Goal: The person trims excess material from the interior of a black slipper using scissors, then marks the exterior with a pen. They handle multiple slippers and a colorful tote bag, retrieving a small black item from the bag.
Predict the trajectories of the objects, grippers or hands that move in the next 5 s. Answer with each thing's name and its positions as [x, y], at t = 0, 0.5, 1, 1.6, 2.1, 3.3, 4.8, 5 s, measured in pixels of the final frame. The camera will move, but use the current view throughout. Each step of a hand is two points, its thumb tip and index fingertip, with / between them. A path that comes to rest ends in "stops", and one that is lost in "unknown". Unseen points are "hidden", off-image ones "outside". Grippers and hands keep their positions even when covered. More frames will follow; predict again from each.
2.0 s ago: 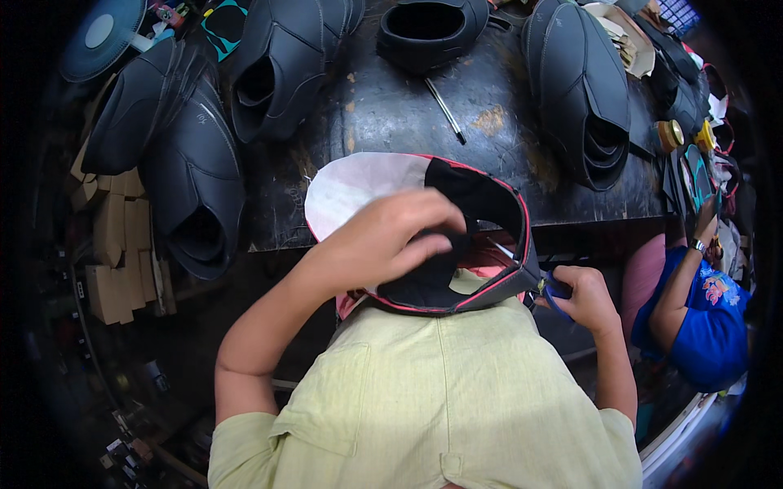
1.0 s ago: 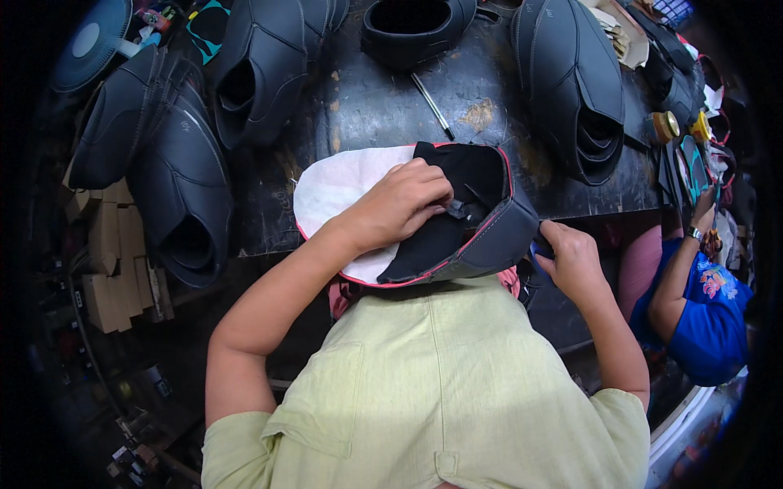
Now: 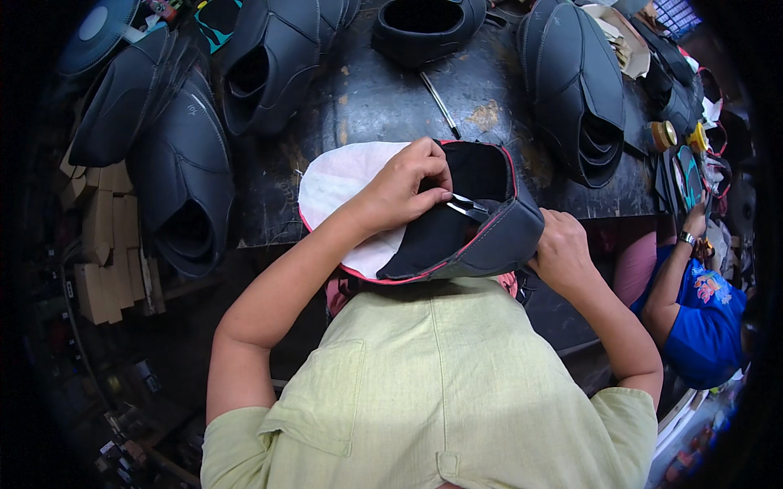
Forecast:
black slipper upper with white lining and red edge: [422, 214] [422, 213] [421, 212] [436, 159] [432, 161] [424, 171] [434, 146] [430, 137]
blue-handled scissors: [475, 210] [476, 208] [503, 208] [491, 239] [497, 259] [476, 223] [600, 251] [543, 230]
left hand: [445, 198]/[444, 191] [446, 195]/[444, 189] [330, 256]/[328, 254] [377, 167]/[360, 137] [400, 197]/[414, 188] [410, 213]/[419, 204] [458, 184]/[457, 170] [445, 179]/[464, 151]
right hand: [521, 248]/[527, 223] [525, 243]/[531, 232] [525, 254]/[534, 230] [496, 260]/[498, 248] [501, 277]/[500, 287] [502, 251]/[491, 265] [597, 289]/[583, 289] [555, 269]/[573, 255]

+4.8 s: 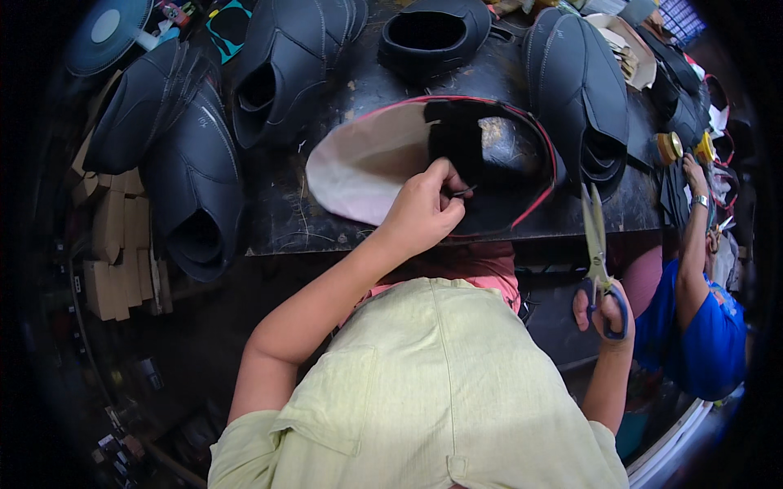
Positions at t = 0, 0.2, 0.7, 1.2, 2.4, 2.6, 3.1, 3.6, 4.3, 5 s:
black slipper upper with white lining and red edge: [434, 161] [430, 153] [422, 150] [422, 154] [414, 147] [432, 114] [418, 224] [446, 253] [460, 262] [445, 249]
blue-handled scissors: [598, 267] [541, 246] [513, 212] [509, 210] [561, 220] [555, 222] [494, 209] [491, 237] [496, 266] [478, 227]
left hand: [457, 200]/[456, 185] [444, 194]/[463, 167] [452, 176]/[441, 176] [450, 180]/[443, 179] [456, 210]/[467, 171] [435, 173]/[443, 150] [360, 215]/[380, 149] [448, 250]/[412, 180] [459, 297]/[451, 181] [452, 247]/[398, 179]
right hand: [594, 305]/[581, 305] [553, 285]/[571, 271] [538, 245]/[558, 225] [533, 239]/[545, 216] [542, 242]/[555, 255] [536, 248]/[549, 259] [497, 268]/[487, 259] [503, 325]/[491, 284] [494, 325]/[481, 281] [484, 326]/[477, 299]

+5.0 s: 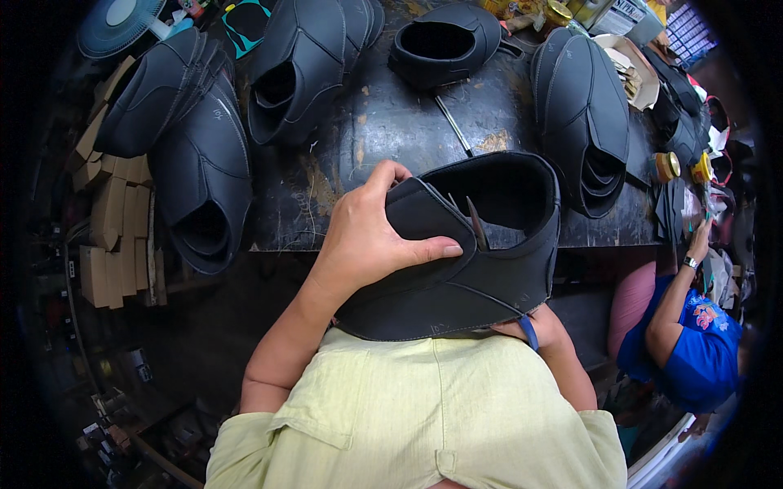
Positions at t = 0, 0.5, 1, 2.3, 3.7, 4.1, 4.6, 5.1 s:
black slipper upper with white lining and red edge: [450, 253] [453, 257] [458, 266] [399, 176] [437, 125] [434, 77] [426, 90] [431, 93]
blue-handled scissors: [481, 235] [489, 249] [500, 256] [512, 155] [519, 167] stops
left hand: [458, 251]/[409, 183] [456, 229]/[422, 190] [470, 237]/[437, 192] [384, 180]/[333, 140] [302, 172]/[308, 148] [383, 149]/[344, 97] [341, 88]/[351, 61] [322, 82]/[333, 60]
right hand: [483, 330]/[476, 303] [513, 325]/[505, 301] [511, 305]/[503, 284] [517, 178]/[538, 169] [548, 120]/[544, 90] [519, 148]/[527, 128] [527, 148]/[537, 129] [547, 151]/[552, 122]

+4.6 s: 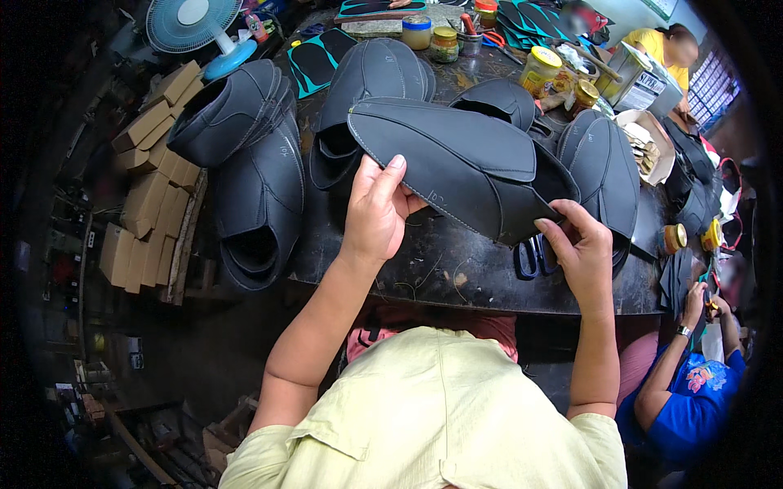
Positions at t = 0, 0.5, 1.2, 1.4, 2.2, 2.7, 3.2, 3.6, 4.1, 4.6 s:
black slipper upper with white lining and red edge: [465, 167] [468, 171] [575, 165] [646, 126] [609, 157] stops
clear pen with black cap: [487, 204] [487, 204] [487, 204] [487, 204] [487, 204] [487, 204] [501, 209] [486, 210] [468, 228] [465, 234]
black slipper upper: [495, 101] [495, 101] [495, 101] [495, 101] [495, 101] [508, 131] stops
nested pair of black slipper uppers: [365, 92] [365, 92] [365, 92] [365, 92] [365, 92] [376, 103] [360, 108] [347, 115] [351, 114] [367, 93]
left hand: [398, 159]/[408, 135] [382, 148]/[393, 129] [405, 173]/[411, 147] [397, 217]/[400, 193] [355, 210]/[321, 176] [352, 176]/[341, 158] [327, 158]/[321, 150] [310, 152]/[310, 142] [330, 159]/[321, 147] [346, 170]/[340, 153]
right hand: [541, 225]/[552, 209] [557, 229]/[565, 204] [633, 239]/[658, 216] [660, 210]/[675, 203] [500, 162]/[508, 120] [522, 180]/[523, 157] [501, 232]/[508, 208] [504, 236]/[499, 212] [471, 248]/[478, 236] [469, 250]/[475, 239]

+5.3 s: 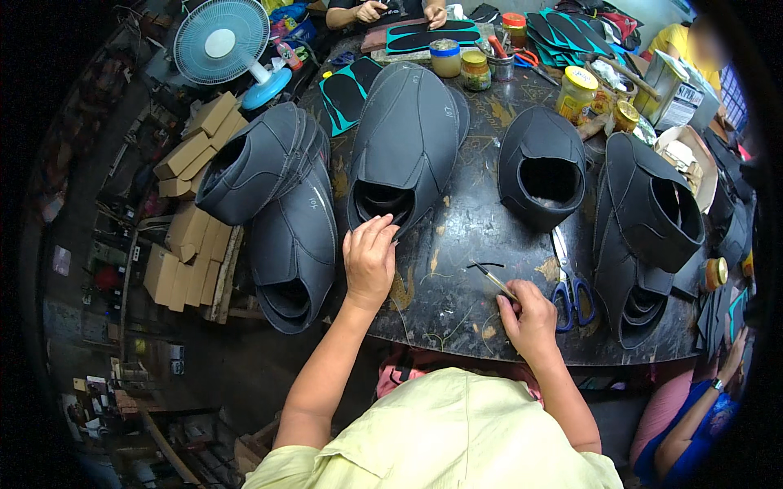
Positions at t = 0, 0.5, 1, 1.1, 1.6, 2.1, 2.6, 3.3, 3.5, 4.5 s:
clear pen with black cap: [497, 282] [499, 284] [501, 282] [501, 281] [502, 283] [504, 281] [502, 280] [515, 265] [516, 267] [523, 294]
nested pair of black slipper uppers: [401, 149] [399, 150] [403, 152] [405, 151] [412, 150] [414, 151] [404, 148] [372, 164] [384, 183] [386, 177]
left hand: [391, 243]/[395, 226] [399, 245]/[402, 230] [415, 253]/[416, 233] [416, 254]/[418, 233] [417, 257]/[421, 236] [421, 257]/[422, 236] [400, 228]/[404, 211] [314, 225]/[326, 188] [325, 224]/[342, 191] [277, 206]/[293, 194]
right hand: [502, 299]/[509, 288] [505, 297]/[512, 289] [508, 294]/[515, 285] [508, 294]/[515, 285] [507, 294]/[514, 286] [509, 293]/[516, 286] [508, 293]/[515, 285] [524, 284]/[522, 267] [526, 282]/[523, 260] [522, 284]/[518, 269]

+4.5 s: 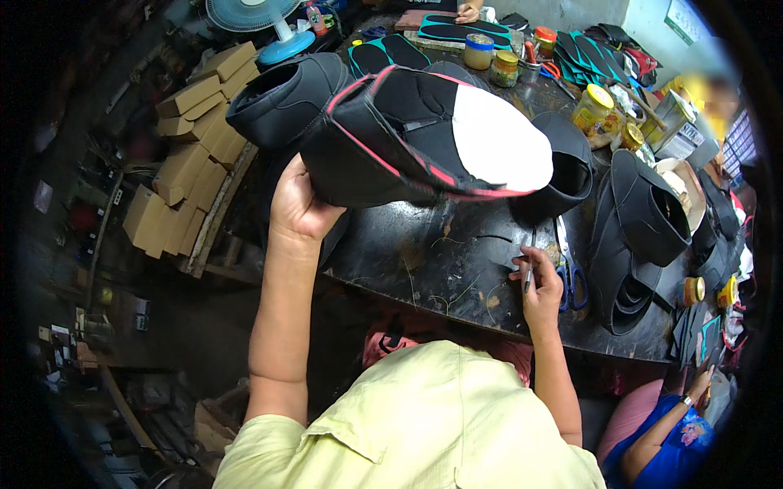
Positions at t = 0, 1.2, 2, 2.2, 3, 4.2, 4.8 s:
clear pen with black cap: [527, 271] [522, 221] [532, 212] [531, 214] [537, 213] [543, 246] [524, 231]
nested pair of black slipper uppers: [422, 137] [415, 149] [421, 153] [420, 154] [426, 150] [467, 237] [457, 226]
left hand: [312, 141]/[334, 131] [307, 123]/[343, 115] [311, 119]/[345, 109] [310, 119]/[346, 112] [309, 114]/[354, 108] [460, 322]/[465, 279] [424, 255]/[421, 242]
right hand: [524, 265]/[522, 250] [500, 223]/[504, 214] [509, 213]/[512, 214] [508, 216]/[510, 216] [513, 213]/[511, 212] [527, 250]/[521, 246] [499, 240]/[491, 224]

